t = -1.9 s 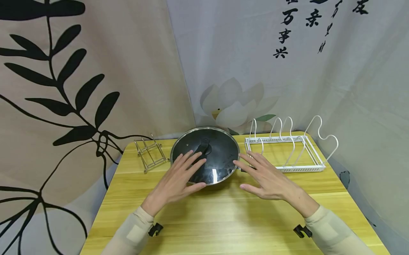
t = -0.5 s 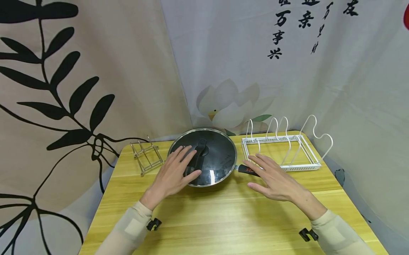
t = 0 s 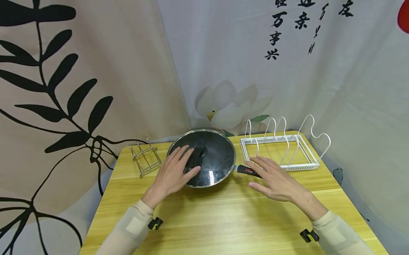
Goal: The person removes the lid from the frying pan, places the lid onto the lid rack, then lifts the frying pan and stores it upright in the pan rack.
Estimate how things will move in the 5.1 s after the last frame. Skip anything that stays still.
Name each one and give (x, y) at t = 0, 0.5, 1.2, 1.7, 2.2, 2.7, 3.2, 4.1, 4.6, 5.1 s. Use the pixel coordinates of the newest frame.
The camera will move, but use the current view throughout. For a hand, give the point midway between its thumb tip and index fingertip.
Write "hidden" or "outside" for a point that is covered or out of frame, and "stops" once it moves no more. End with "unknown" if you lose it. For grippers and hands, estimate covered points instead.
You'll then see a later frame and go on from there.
left hand: (193, 158) (192, 155) (192, 152) (194, 151) (195, 151) (197, 153) (198, 152) (199, 159) stops

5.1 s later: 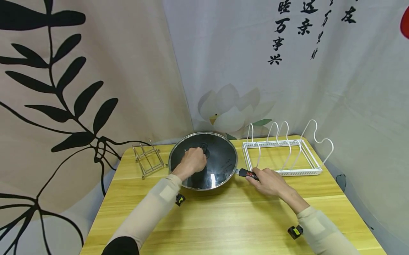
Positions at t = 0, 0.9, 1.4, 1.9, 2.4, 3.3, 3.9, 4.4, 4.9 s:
glass pan lid with black handle: (203, 160) (204, 160) (204, 160) (203, 161) (202, 160) (202, 158) (202, 156) (200, 153) (199, 151)
left hand: (200, 159) (199, 159) (200, 158) (198, 159) (197, 157) (194, 156) (192, 149) (189, 147) (185, 145)

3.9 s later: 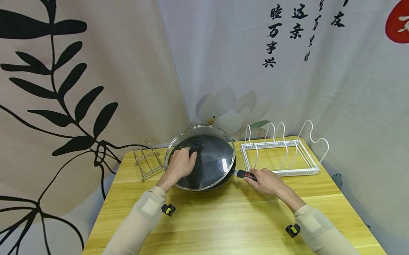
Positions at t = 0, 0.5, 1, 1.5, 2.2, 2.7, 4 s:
glass pan lid with black handle: (200, 157) (199, 154) (197, 152) (196, 150) (193, 148) (191, 147) (185, 143)
left hand: (191, 151) (187, 148) (184, 147) (181, 146) (176, 146) (172, 145) (165, 144)

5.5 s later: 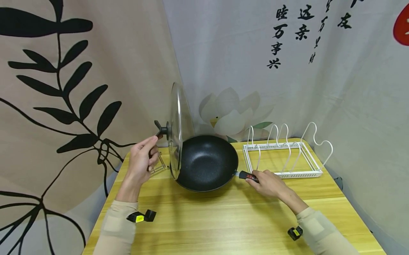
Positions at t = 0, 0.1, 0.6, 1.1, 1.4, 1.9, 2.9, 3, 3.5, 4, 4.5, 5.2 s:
glass pan lid with black handle: (175, 132) (174, 131) (163, 128) (159, 126) (156, 126) (156, 127) (157, 128) (157, 128) (157, 128) (157, 128) (157, 129) (154, 130)
left hand: (156, 137) (155, 137) (146, 135) (143, 136) (137, 142) stops
right hand: (246, 181) (246, 181) (246, 181) (246, 180) (246, 180) (246, 180) (245, 175) (245, 176) (245, 177) (241, 180) (236, 184) (226, 182)

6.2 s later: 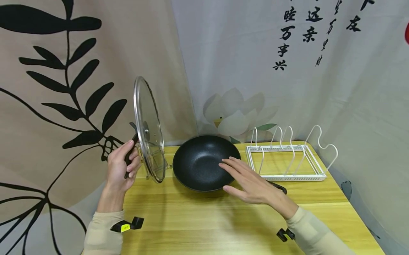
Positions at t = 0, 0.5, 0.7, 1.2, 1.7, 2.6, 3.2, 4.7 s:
glass pan lid with black handle: (149, 130) (143, 132) (141, 133) (133, 134) (125, 134) stops
left hand: (131, 145) (124, 148) (122, 149) (114, 152) (109, 153) (107, 154) (108, 153) (111, 148)
right hand: (218, 176) (212, 174) (210, 174) (204, 171) (200, 163) (189, 155) (181, 153) (166, 151)

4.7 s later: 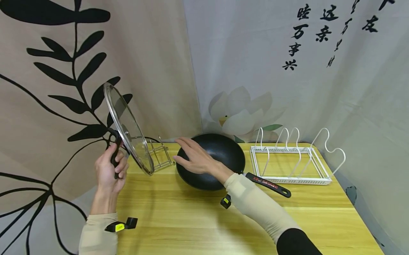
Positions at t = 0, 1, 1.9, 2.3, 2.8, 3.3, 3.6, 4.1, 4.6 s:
glass pan lid with black handle: (128, 130) (130, 130) (132, 132) (133, 132) (134, 132) stops
right hand: (171, 148) (162, 149) (159, 147) (159, 145) stops

